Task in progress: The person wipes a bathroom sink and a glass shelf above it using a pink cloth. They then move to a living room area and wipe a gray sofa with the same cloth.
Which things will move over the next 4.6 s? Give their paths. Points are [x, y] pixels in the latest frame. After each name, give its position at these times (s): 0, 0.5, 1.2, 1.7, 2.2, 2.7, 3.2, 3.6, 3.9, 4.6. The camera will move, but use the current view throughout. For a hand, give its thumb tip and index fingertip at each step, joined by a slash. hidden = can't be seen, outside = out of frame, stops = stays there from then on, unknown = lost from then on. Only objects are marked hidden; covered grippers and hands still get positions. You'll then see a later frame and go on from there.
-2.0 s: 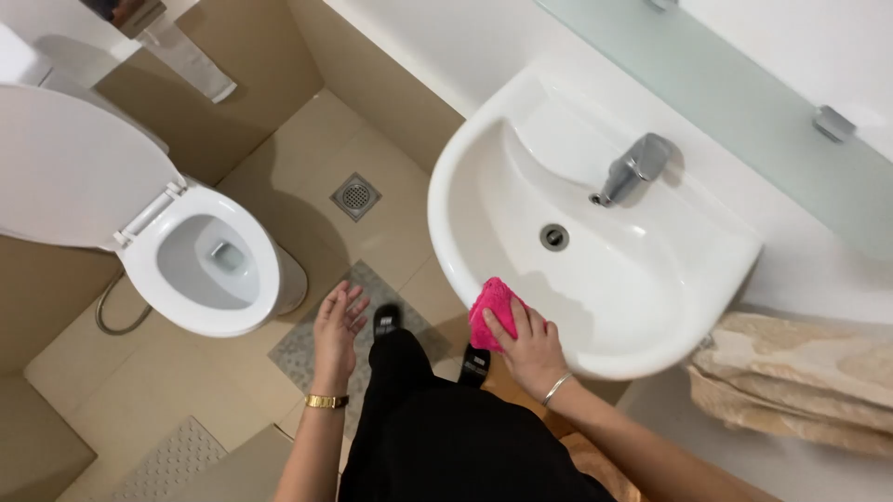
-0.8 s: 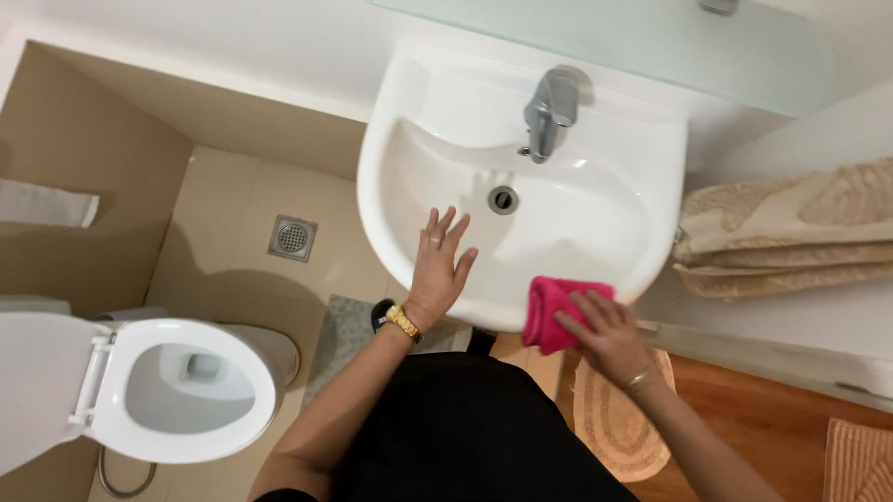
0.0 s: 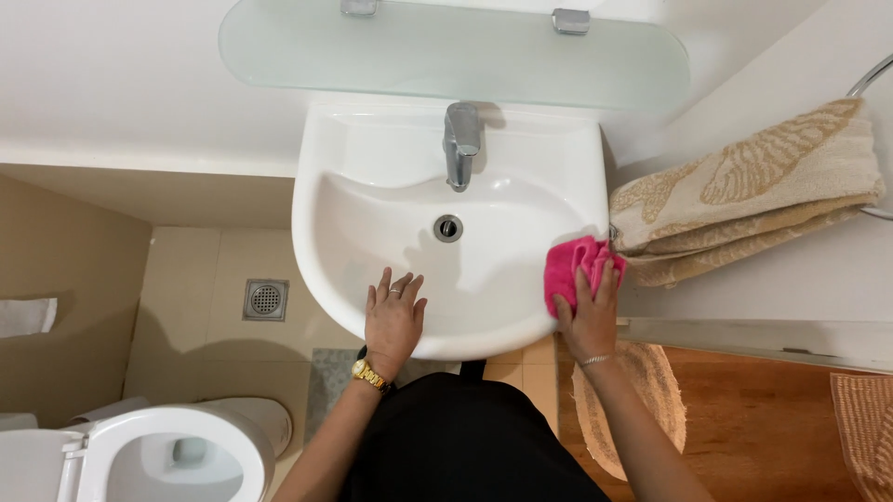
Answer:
pink cloth: [580, 273] [565, 169] [568, 141] [536, 171] [509, 147] [534, 229] [634, 68] [437, 72] [630, 63] [358, 32]
right hand: [556, 294]/[576, 264] [568, 173]/[579, 154] [553, 167]/[579, 140] [543, 159]/[551, 155] [490, 180]/[498, 142] [551, 243]/[533, 213] [619, 99]/[641, 63] [437, 118]/[431, 67] [614, 93]/[628, 55] [366, 68]/[354, 28]

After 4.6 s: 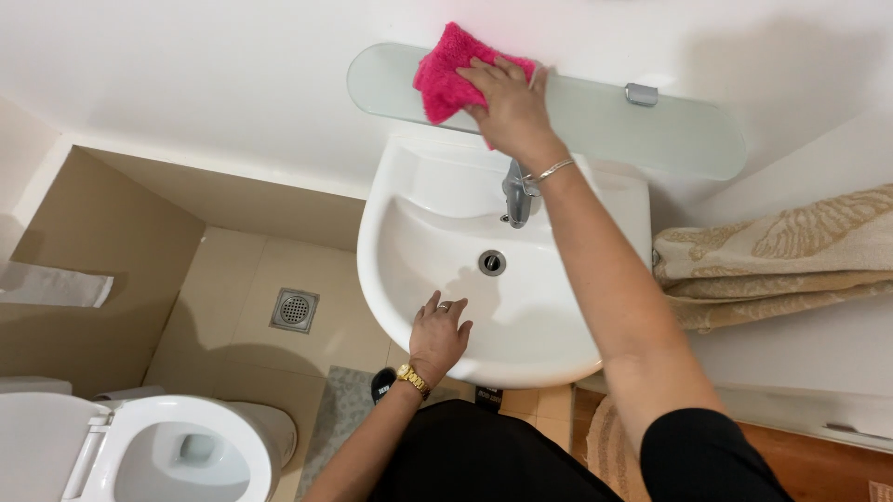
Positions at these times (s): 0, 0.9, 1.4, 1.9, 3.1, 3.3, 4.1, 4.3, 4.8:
pink cloth: [463, 74] [558, 103] [357, 49] [495, 111] [689, 153] [553, 133] [567, 100] [675, 119] [568, 132]
right hand: [464, 103]/[460, 70] [552, 142]/[554, 108] [356, 82]/[353, 52] [513, 145]/[498, 116] [673, 199]/[687, 144] [519, 183]/[540, 120] [562, 106]/[559, 80] [684, 128]/[681, 97] [560, 154]/[566, 118]

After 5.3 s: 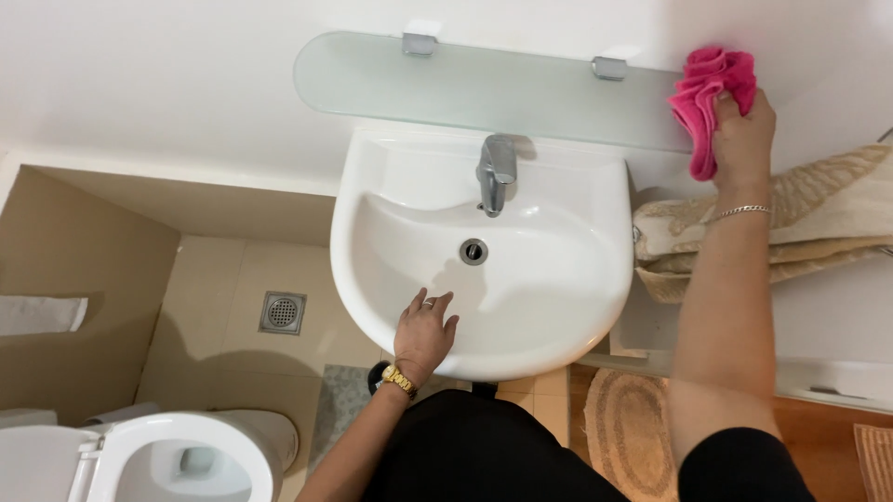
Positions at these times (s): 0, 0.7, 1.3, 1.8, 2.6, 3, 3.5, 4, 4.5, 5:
pink cloth: [713, 105] [489, 115] [638, 133] [357, 165] [580, 202] [561, 190] [554, 308] [555, 233] [487, 331] [583, 294]
left hand: [454, 318]/[449, 294] [450, 320]/[445, 298] [454, 319]/[450, 298] [454, 316]/[449, 296] [453, 317]/[451, 297] [453, 319]/[447, 299] [454, 310]/[448, 287] [448, 306]/[433, 277] [440, 307]/[434, 280] [439, 309]/[436, 285]
right hand: [723, 91]/[720, 89] [691, 160]/[666, 145] [657, 147]/[637, 133] [432, 145]/[419, 136] [553, 224]/[581, 191] [550, 219]/[548, 185] [544, 329]/[542, 312] [551, 256]/[539, 255] [490, 352]/[474, 337] [596, 304]/[570, 292]

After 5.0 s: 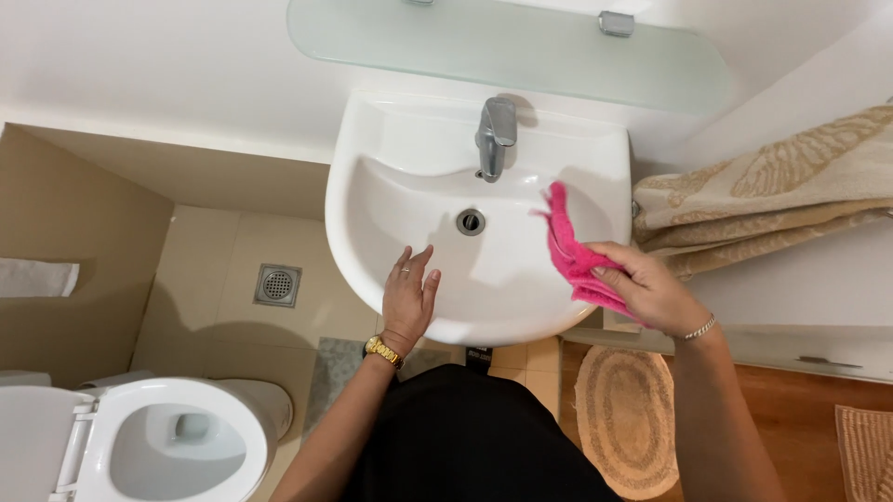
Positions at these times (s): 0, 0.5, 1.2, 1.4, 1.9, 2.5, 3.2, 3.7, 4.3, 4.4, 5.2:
pink cloth: [582, 257] [575, 289] [550, 306] [502, 315] [461, 368] [448, 290] [419, 335] [323, 272] [412, 338] [416, 330] [460, 271]
left hand: [436, 272]/[433, 249] [440, 275]/[433, 252] [446, 276]/[439, 255] [436, 271]/[434, 249] [359, 243]/[367, 227] [405, 261]/[408, 249] [381, 367]/[378, 339] [296, 308]/[284, 298] [378, 378]/[387, 357] [375, 355]/[384, 340] [370, 291]/[385, 276]
right hand: [595, 266]/[570, 254] [653, 281]/[624, 251] [519, 320]/[537, 289] [464, 323]/[481, 301] [482, 376]/[450, 367] [525, 246]/[471, 259] [469, 315]/[485, 270] [319, 268]/[364, 223] [449, 350]/[452, 308] [468, 324]/[470, 315] [494, 255]/[463, 265]

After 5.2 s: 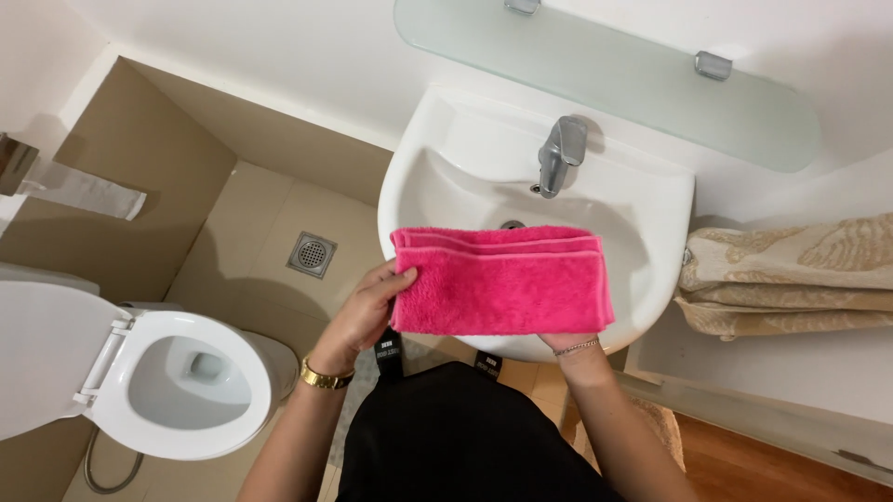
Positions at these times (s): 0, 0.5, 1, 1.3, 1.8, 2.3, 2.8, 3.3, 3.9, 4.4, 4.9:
pink cloth: [500, 280] [474, 300] [509, 331] [426, 276] [564, 289] [448, 228] [483, 290] [453, 141] [394, 213] [579, 337] [663, 222]
left hand: [411, 279]/[428, 268] [433, 286]/[466, 268] [255, 275]/[265, 258] [320, 260]/[322, 241] [446, 257]/[436, 230] [448, 261]/[434, 229] [448, 259]/[430, 225] [447, 260]/[429, 226] [445, 261]/[413, 225] [484, 284]/[477, 247] [486, 292]/[471, 266]
right hand: [535, 273]/[500, 276] [492, 269]/[463, 283] [484, 347]/[486, 310] [399, 297]/[412, 257] [553, 306]/[549, 274] [426, 242]/[428, 213] [477, 298]/[464, 273] [440, 156]/[442, 128] [397, 246]/[384, 222] [578, 362]/[568, 337] [654, 236]/[674, 213]

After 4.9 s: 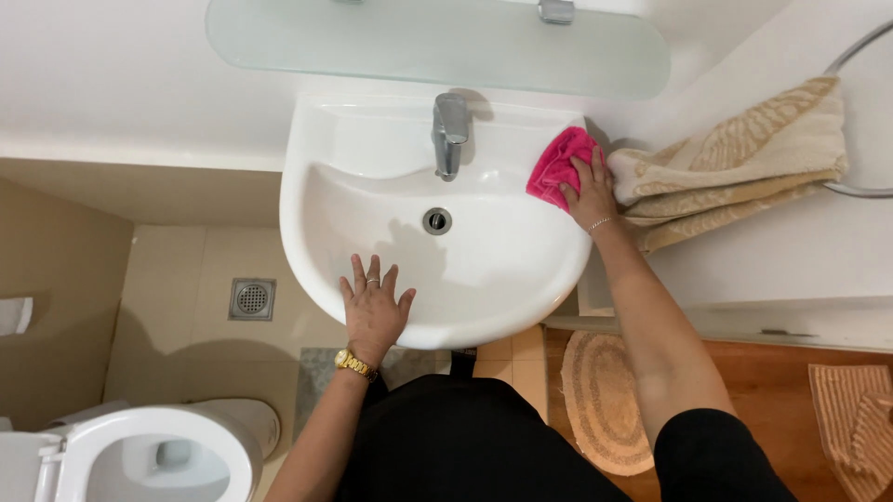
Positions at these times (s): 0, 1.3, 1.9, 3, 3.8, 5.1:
pink cloth: [564, 167] [558, 193] [464, 310] [360, 311] [399, 321] [293, 183]
left hand: [415, 290]/[395, 268] [415, 293]/[395, 274] [398, 285]/[392, 261] [323, 291]/[360, 286] [429, 356]/[444, 323] [328, 203]/[323, 171]
right hand: [560, 183]/[571, 156] [551, 223]/[529, 201] [444, 312]/[431, 304] [371, 309]/[340, 291] [493, 289]/[484, 270] [478, 298]/[473, 283]

